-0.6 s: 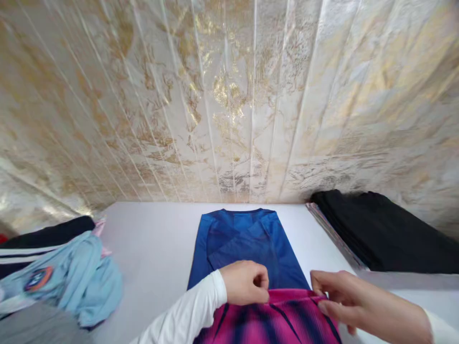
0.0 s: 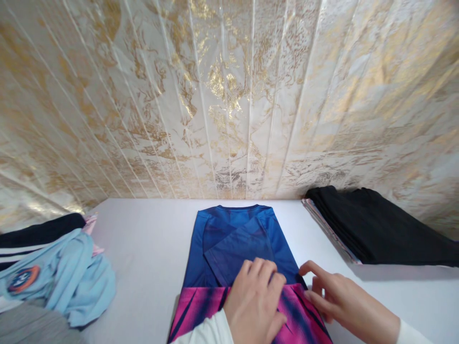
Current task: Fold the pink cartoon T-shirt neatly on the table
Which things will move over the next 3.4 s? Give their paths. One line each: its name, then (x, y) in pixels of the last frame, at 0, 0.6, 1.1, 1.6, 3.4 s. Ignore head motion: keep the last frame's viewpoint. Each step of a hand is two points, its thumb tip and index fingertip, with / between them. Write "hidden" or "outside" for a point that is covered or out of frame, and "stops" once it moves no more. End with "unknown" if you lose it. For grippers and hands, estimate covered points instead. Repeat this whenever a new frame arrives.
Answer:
blue and pink sports jersey: (240, 263) (241, 276) stops
left hand: (291, 318)/(283, 294) (274, 335)/(278, 316) (210, 331)/(226, 298) (182, 310)/(178, 303) (209, 325)/(219, 296)
right hand: (308, 292)/(300, 283) (294, 332)/(274, 298) unknown

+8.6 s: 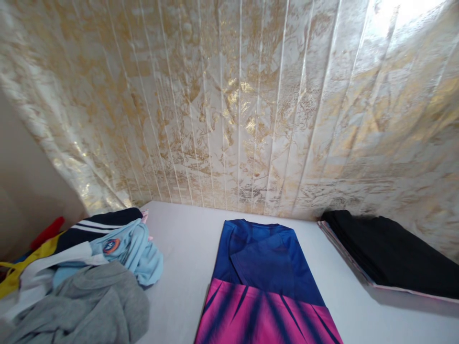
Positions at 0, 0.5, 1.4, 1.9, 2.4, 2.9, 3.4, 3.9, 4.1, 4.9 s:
blue and pink sports jersey: (264, 282) (273, 277) (261, 258) (261, 251) (257, 238) stops

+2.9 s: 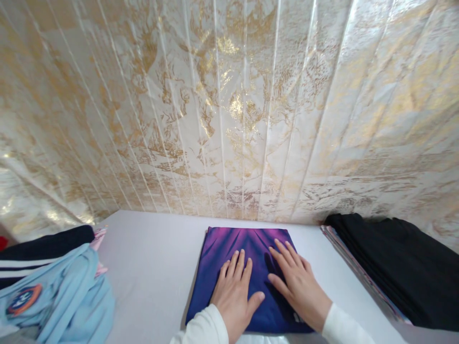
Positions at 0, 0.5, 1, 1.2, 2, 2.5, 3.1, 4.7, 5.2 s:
blue and pink sports jersey: (255, 270) (255, 270) (255, 270) (255, 270) (255, 270) (255, 270) (255, 270) (247, 308) (261, 293)
left hand: (265, 294)/(254, 261) (211, 228)/(205, 227) (228, 248)/(230, 228) (257, 279)/(249, 251) (236, 250)/(227, 230) (235, 249)/(230, 232) (239, 288)/(240, 259) (201, 287)/(209, 270) (208, 265)/(218, 258)
right hand: (272, 272)/(269, 250) (259, 285)/(260, 256) (264, 269)/(264, 246) (262, 266)/(263, 243) (259, 254)/(264, 232) (265, 249)/(273, 232) (243, 286)/(246, 259) (228, 249)/(217, 245) (296, 236)/(280, 222)

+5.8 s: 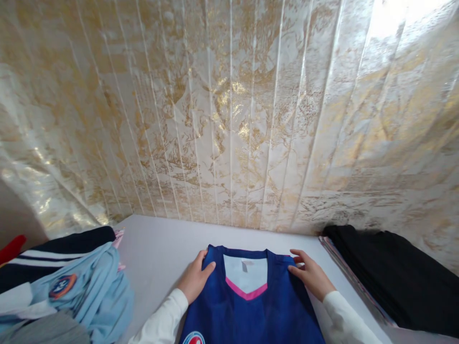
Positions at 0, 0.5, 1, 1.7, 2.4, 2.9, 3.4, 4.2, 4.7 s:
blue and pink sports jersey: (252, 306) (252, 302) (242, 292) (242, 299) (243, 302) (243, 305) (245, 305) (254, 302) (254, 302)
left hand: (216, 261)/(214, 256) (212, 273)/(211, 261) (211, 271)/(207, 249) (207, 308)/(209, 270) unknown
right hand: (291, 266)/(288, 253) (269, 254)/(263, 244) (216, 253)/(217, 249) (219, 248)/(215, 247) (210, 247)/(219, 251) (215, 248)/(218, 248) (218, 244)/(215, 242) (266, 307)/(260, 273) (290, 279)/(284, 260)

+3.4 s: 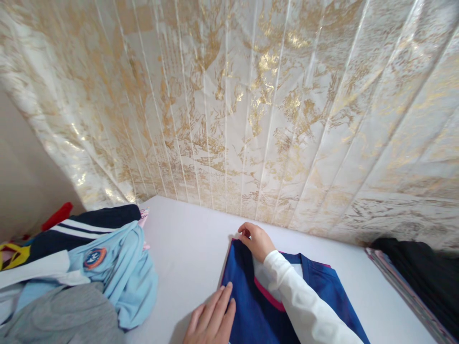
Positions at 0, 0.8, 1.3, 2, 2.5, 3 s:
blue and pink sports jersey: (274, 311) (284, 310) (284, 310) (284, 310) (284, 310) (279, 306)
left hand: (215, 323)/(234, 302) (270, 283)/(252, 247) (272, 294)/(262, 257) (260, 278)/(251, 246) (263, 280)/(259, 252) (250, 241)/(251, 242)
right hand: (242, 236)/(239, 234) (299, 319)/(292, 278) (333, 294)/(323, 268) (309, 261)/(300, 249) (307, 257)/(304, 259) (306, 257)/(305, 258)

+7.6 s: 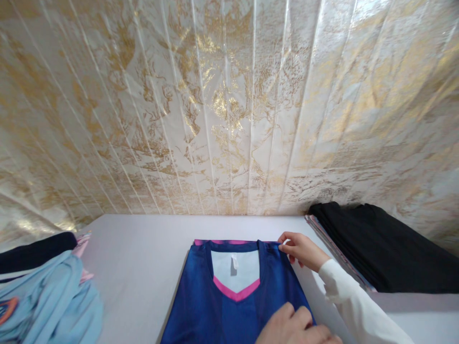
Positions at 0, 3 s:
blue and pink sports jersey: (238, 301) (219, 303)
right hand: (279, 250)/(280, 250) (197, 238)/(205, 239)

